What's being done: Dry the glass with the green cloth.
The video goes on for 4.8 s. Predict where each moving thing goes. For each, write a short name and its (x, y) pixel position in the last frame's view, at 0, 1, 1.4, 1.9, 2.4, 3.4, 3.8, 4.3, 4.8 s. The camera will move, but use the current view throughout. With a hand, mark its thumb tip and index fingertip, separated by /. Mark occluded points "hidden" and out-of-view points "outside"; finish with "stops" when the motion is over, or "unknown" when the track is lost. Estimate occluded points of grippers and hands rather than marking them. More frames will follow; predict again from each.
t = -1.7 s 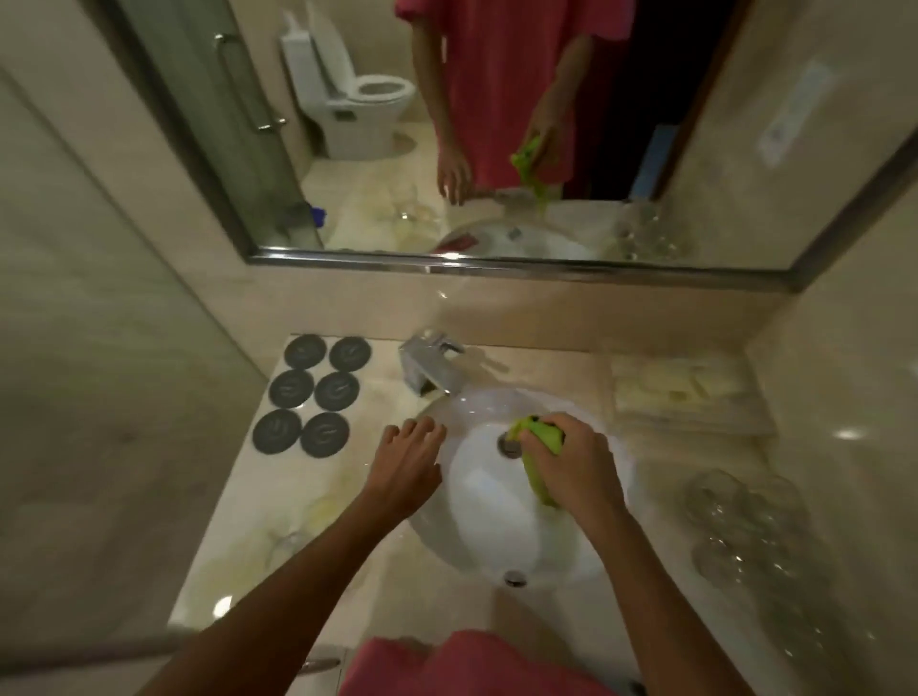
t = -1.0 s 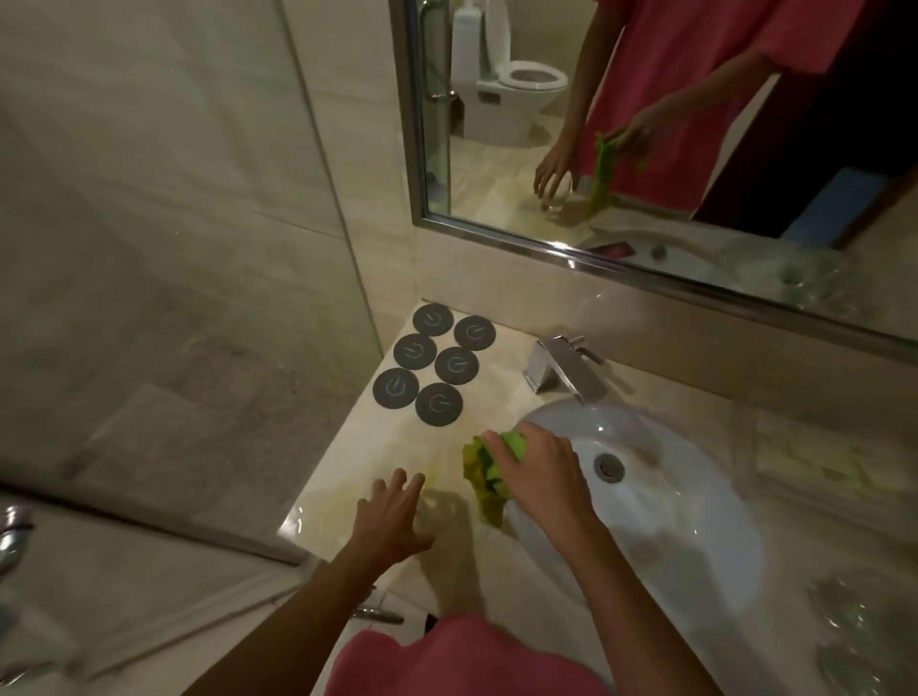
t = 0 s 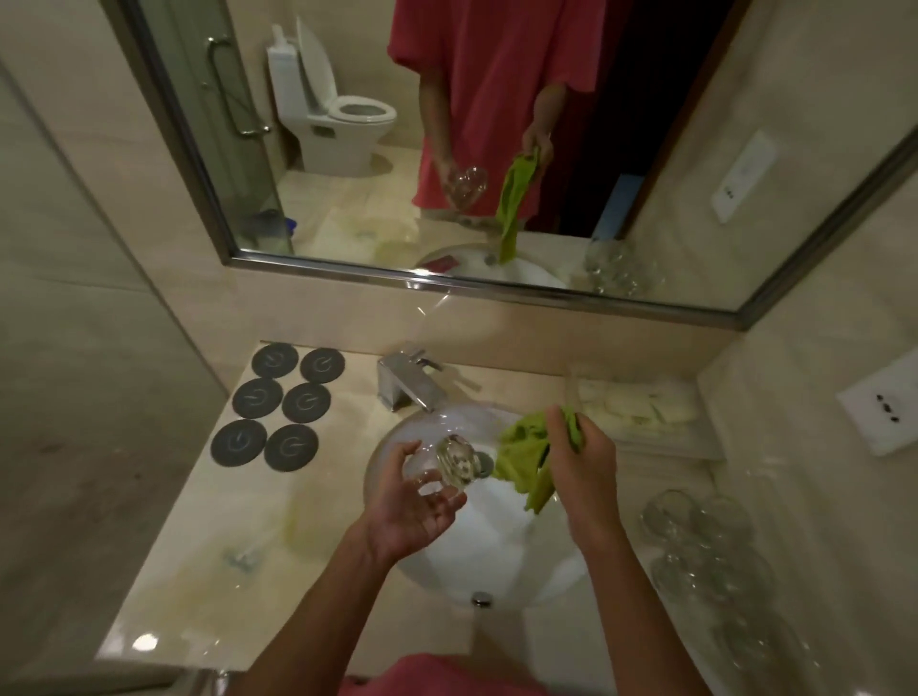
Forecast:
green cloth: (531, 453) (502, 472) (503, 474) (508, 471) (516, 464) (526, 468) (526, 452) (530, 464) (535, 450)
clear drinking glass: (445, 464) (493, 455) (490, 435) (496, 423) (510, 425) (507, 433) (506, 436) (530, 405) (538, 407)
left hand: (429, 441)/(442, 475) (494, 412)/(511, 430) (486, 392)/(498, 411) (488, 376)/(507, 430) (500, 381)/(504, 413) (518, 374)/(515, 404) (499, 391)/(502, 435) (547, 406)/(533, 414) (542, 396)/(534, 392)
right hand: (553, 407)/(542, 438) (495, 452)/(498, 419) (507, 415)/(506, 413) (508, 428)/(515, 399) (504, 448)/(521, 406) (533, 410)/(523, 411) (509, 477)/(517, 409) (551, 422)/(538, 417) (556, 398)/(542, 382)

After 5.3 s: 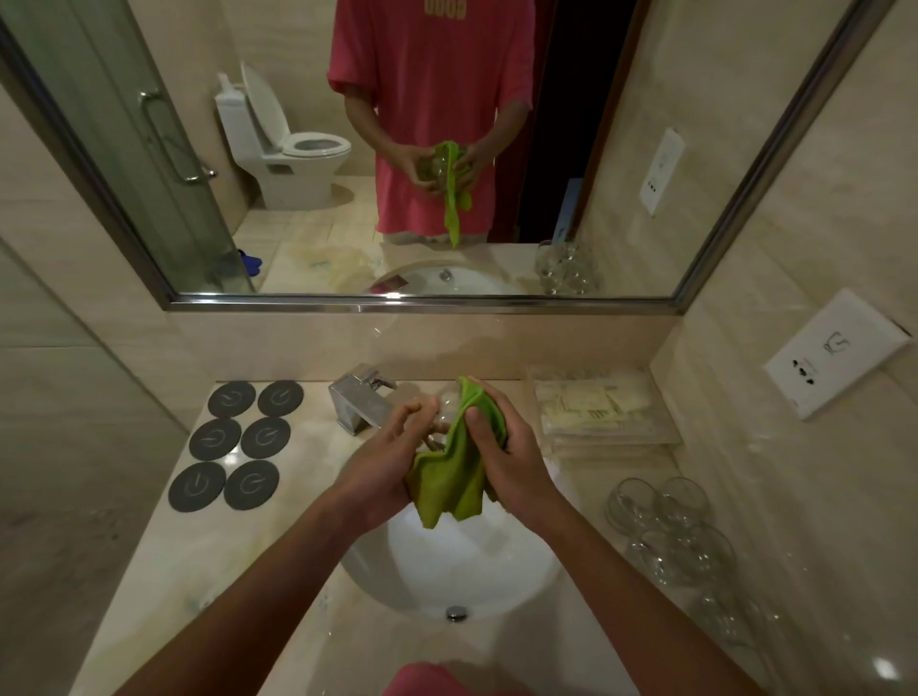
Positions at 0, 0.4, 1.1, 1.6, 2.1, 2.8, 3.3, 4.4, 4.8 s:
green cloth: (459, 459) (457, 448) (446, 439) (452, 475) (455, 443) (461, 469) (526, 453) (460, 450) (463, 449)
clear drinking glass: (445, 416) (430, 408) (416, 415) (439, 412) (427, 424) (421, 438) (424, 445) (425, 445) (428, 438)
left hand: (437, 400)/(449, 405) (441, 387)/(447, 393) (398, 365)/(410, 387) (426, 375)/(425, 403) (409, 379)/(424, 405) (435, 480)/(436, 435) (439, 492)/(430, 427) (448, 476)/(427, 403) (446, 475)/(426, 395)
right hand: (466, 400)/(465, 379) (443, 403)/(448, 367) (407, 469)/(427, 375) (440, 405)/(433, 401) (430, 480)/(436, 388) (451, 424)/(442, 390) (470, 441)/(482, 413) (443, 431)/(441, 391) (438, 446)/(442, 419)

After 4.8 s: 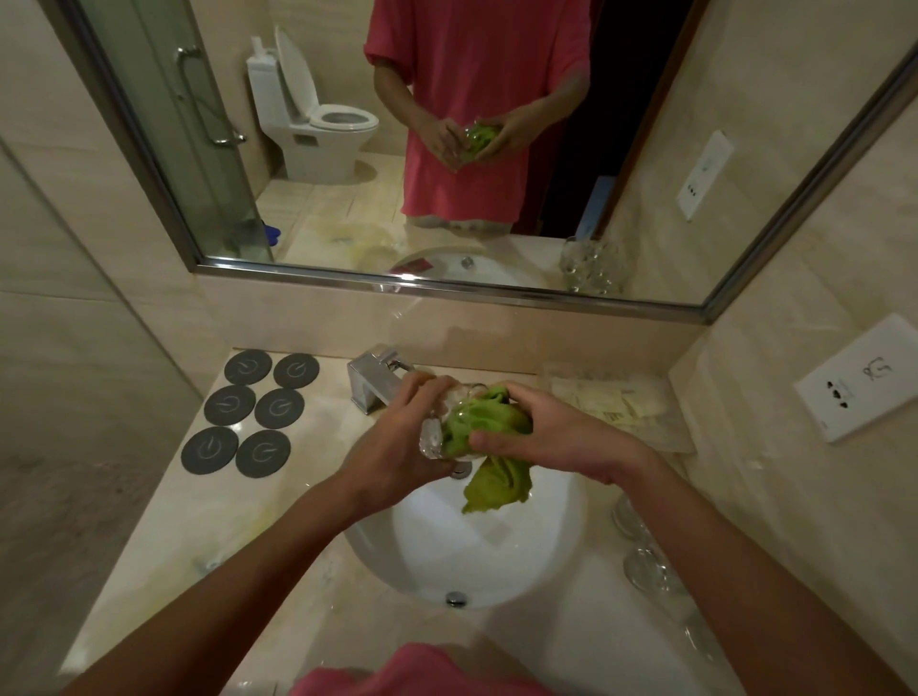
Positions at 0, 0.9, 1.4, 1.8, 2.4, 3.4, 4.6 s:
green cloth: (491, 439) (468, 444) (510, 451) (504, 439) (501, 421) (505, 432) (534, 417)
clear drinking glass: (453, 425) (471, 459) (471, 437) (476, 427) (477, 427) (478, 408) (442, 378)
left hand: (468, 463)/(455, 381) (469, 505)/(481, 480) (473, 482)/(485, 418) (485, 468)/(485, 383) (479, 469)/(482, 414) (479, 446)/(479, 347) (414, 385)/(438, 334)
right hand: (467, 434)/(470, 407) (478, 413)/(470, 384) (469, 431)/(492, 439) (475, 413)/(489, 426) (493, 415)/(483, 406) (475, 406)/(483, 415) (510, 380)/(514, 395)

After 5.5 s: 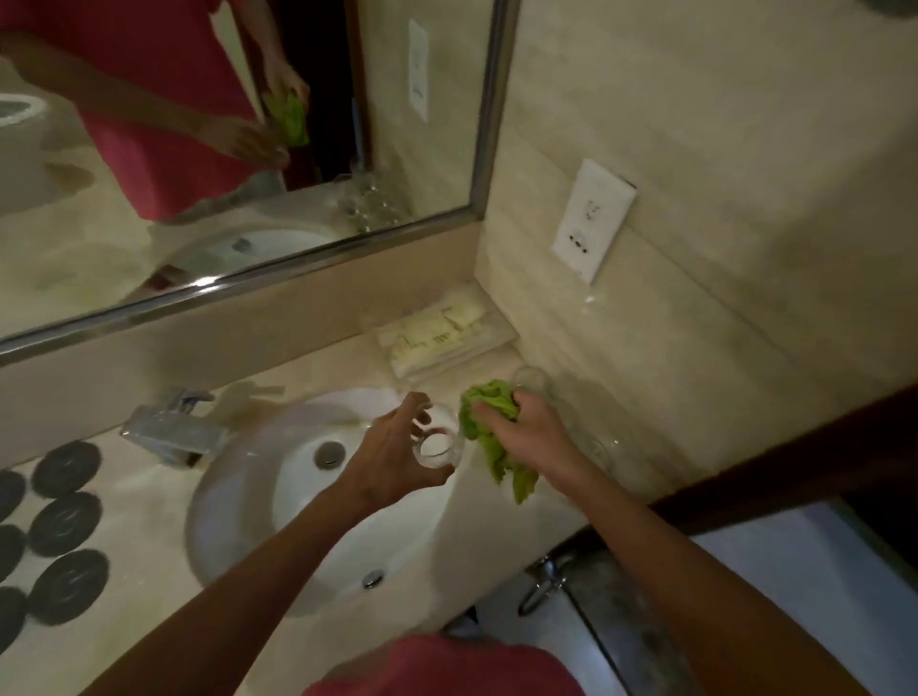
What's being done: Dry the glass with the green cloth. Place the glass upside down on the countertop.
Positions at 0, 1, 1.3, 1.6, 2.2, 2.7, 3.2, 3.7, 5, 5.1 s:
green cloth: (495, 428) (575, 421) (514, 370) (483, 337) (502, 366) stops
clear drinking glass: (435, 438) (504, 492) stops
clear drinking glass: (492, 416) (492, 416) (492, 416) (492, 416) (492, 416) (502, 417) (416, 408) (209, 500) outside outside
clear drinking glass: (531, 385) (531, 385) (531, 385) (531, 385) (531, 385) (541, 383) (478, 359) (249, 426) (46, 477) (40, 473)
left hand: (454, 474)/(434, 411) (524, 509)/(505, 459) (503, 438)/(484, 352) (473, 361)/(464, 343) (473, 405)/(483, 361) (496, 437)/(501, 383) (441, 397)/(398, 389) (190, 477)/(235, 490) outside outside
right hand: (476, 402)/(483, 418) (564, 413)/(565, 406) (509, 382)/(512, 360) (489, 351)/(485, 328) (531, 371)/(520, 353) (532, 387)/(518, 370) (475, 388)/(460, 350) (275, 447)/(234, 412) (36, 504)/(41, 446) (30, 500)/(44, 446)

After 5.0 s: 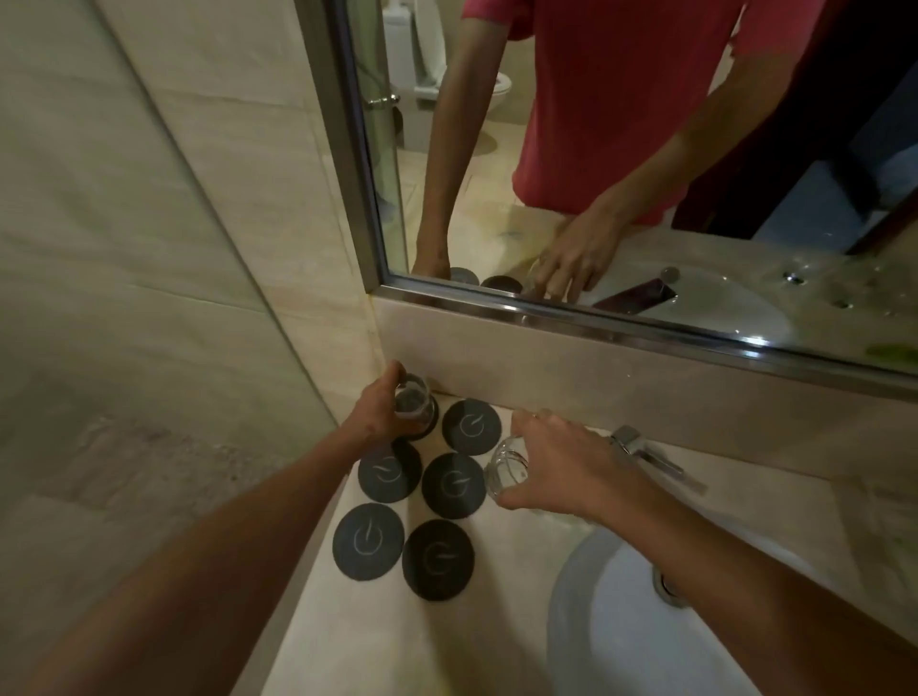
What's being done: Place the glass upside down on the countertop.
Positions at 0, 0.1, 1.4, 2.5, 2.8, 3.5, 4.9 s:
clear drinking glass: outside outside outside outside outside outside (386, 464)
clear drinking glass: (511, 468) (506, 458) (472, 407) stops
clear drinking glass: outside outside outside outside outside outside (539, 532)
left hand: (428, 418)/(410, 380) (428, 418)/(410, 380) (424, 421)/(408, 376) outside/(852, 652) outside outside (422, 477)/(383, 451)
right hand: (494, 493)/(509, 423) (489, 482)/(511, 425) (440, 434)/(478, 390) outside outside outside (531, 560)/(550, 494)

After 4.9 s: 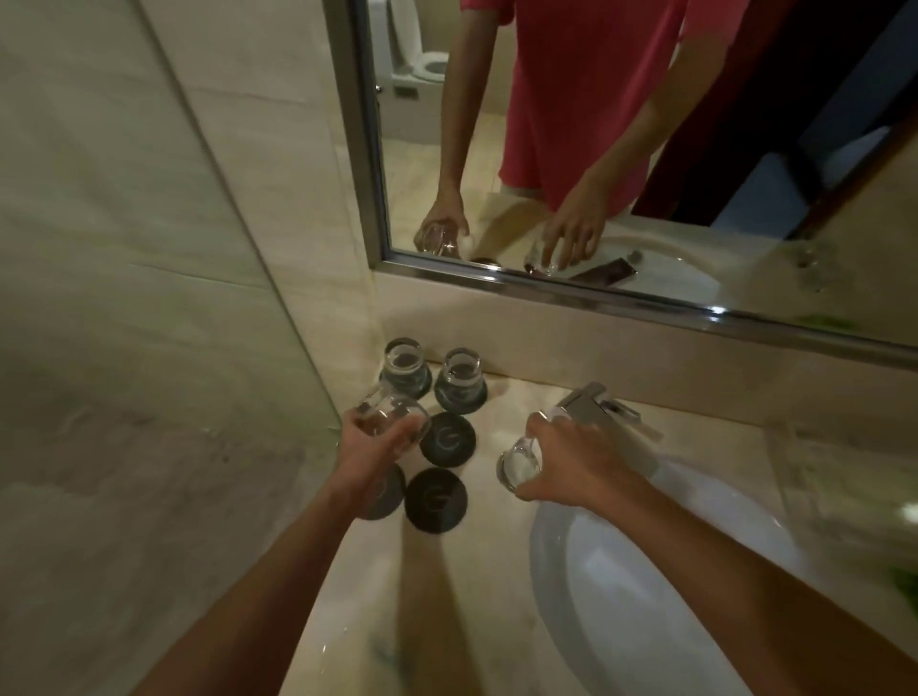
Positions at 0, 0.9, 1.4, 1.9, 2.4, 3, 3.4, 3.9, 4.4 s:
clear drinking glass: (522, 465) (498, 443) (481, 412) (445, 421) (453, 424) (452, 434) (452, 434) hidden hidden
left hand: (423, 423)/(386, 408) (414, 438)/(375, 392) (409, 444)/(380, 393) (408, 442)/(382, 394) (404, 448)/(374, 395) (442, 506)/(436, 499) (674, 565)/(671, 560) outside outside
right hand: (516, 485)/(531, 435) (488, 427)/(508, 447) (452, 430)/(474, 411) (416, 451)/(446, 403) (430, 458)/(454, 403) (511, 496)/(517, 474) (787, 610)/(780, 596) outside outside

